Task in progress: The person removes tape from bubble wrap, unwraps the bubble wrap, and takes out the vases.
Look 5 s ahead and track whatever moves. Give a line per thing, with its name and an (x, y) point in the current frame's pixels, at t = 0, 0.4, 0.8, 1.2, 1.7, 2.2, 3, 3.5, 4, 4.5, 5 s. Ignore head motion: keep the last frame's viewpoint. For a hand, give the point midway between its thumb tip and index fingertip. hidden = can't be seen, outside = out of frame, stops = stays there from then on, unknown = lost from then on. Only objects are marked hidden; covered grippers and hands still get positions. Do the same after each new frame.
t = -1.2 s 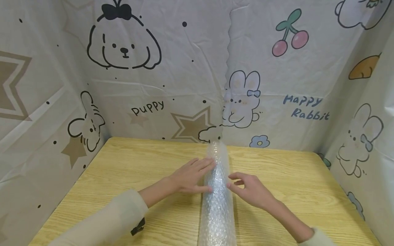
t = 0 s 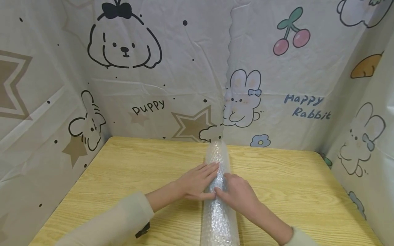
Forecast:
clear bubble wrap sheet: (219, 195) (219, 195) (221, 195) (221, 195) (223, 195) (224, 195) (224, 195) (225, 194) (227, 194) (229, 194) (231, 195)
small strip of clear tape: (220, 180) (221, 179) (222, 179) (223, 179) (224, 178) (226, 178) (226, 177) (236, 176) (245, 178) (249, 181) (254, 184)
right hand: (215, 180) (218, 182) (220, 179) (220, 177) (223, 177) (225, 178) (221, 177) (230, 177) (238, 180) (244, 184) (249, 183)

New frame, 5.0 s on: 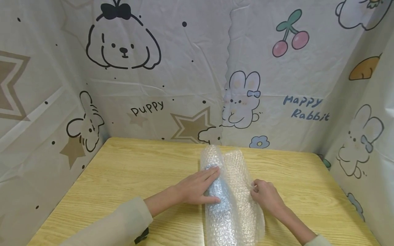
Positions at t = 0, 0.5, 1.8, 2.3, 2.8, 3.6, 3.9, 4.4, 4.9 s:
clear bubble wrap sheet: (230, 197) (232, 197) (229, 197) (225, 198) (222, 198) stops
light blue ceramic vase: (217, 190) (217, 190) (215, 190) (209, 191) (203, 192) stops
right hand: (248, 185) (250, 182) (213, 182) (204, 184) (195, 186) (200, 180) (217, 176) (221, 185) (221, 192)

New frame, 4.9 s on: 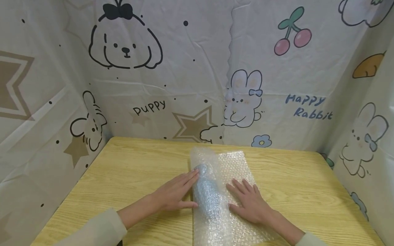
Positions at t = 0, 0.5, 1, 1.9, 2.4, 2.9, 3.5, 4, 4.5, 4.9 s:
clear bubble wrap sheet: (223, 197) (224, 197) (223, 197) (223, 197) (223, 197) (223, 197) (222, 197) (220, 197) (217, 197) (213, 197)

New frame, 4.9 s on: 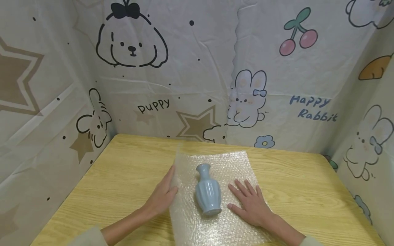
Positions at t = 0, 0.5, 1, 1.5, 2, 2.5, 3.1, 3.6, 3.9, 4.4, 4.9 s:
clear bubble wrap sheet: (215, 196) (212, 197) (209, 197) stops
left hand: (172, 173) (164, 177) (159, 179) (161, 179) (173, 177) (188, 174) (198, 174) (203, 178) (204, 180) (209, 184) (208, 188)

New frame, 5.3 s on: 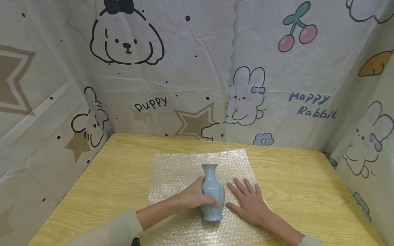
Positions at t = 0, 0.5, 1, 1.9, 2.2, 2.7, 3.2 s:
light blue ceramic vase: (212, 193) (211, 178) (206, 158) (203, 140) (202, 138) stops
left hand: (209, 188) (209, 174) (204, 155) (199, 138) (198, 136) stops

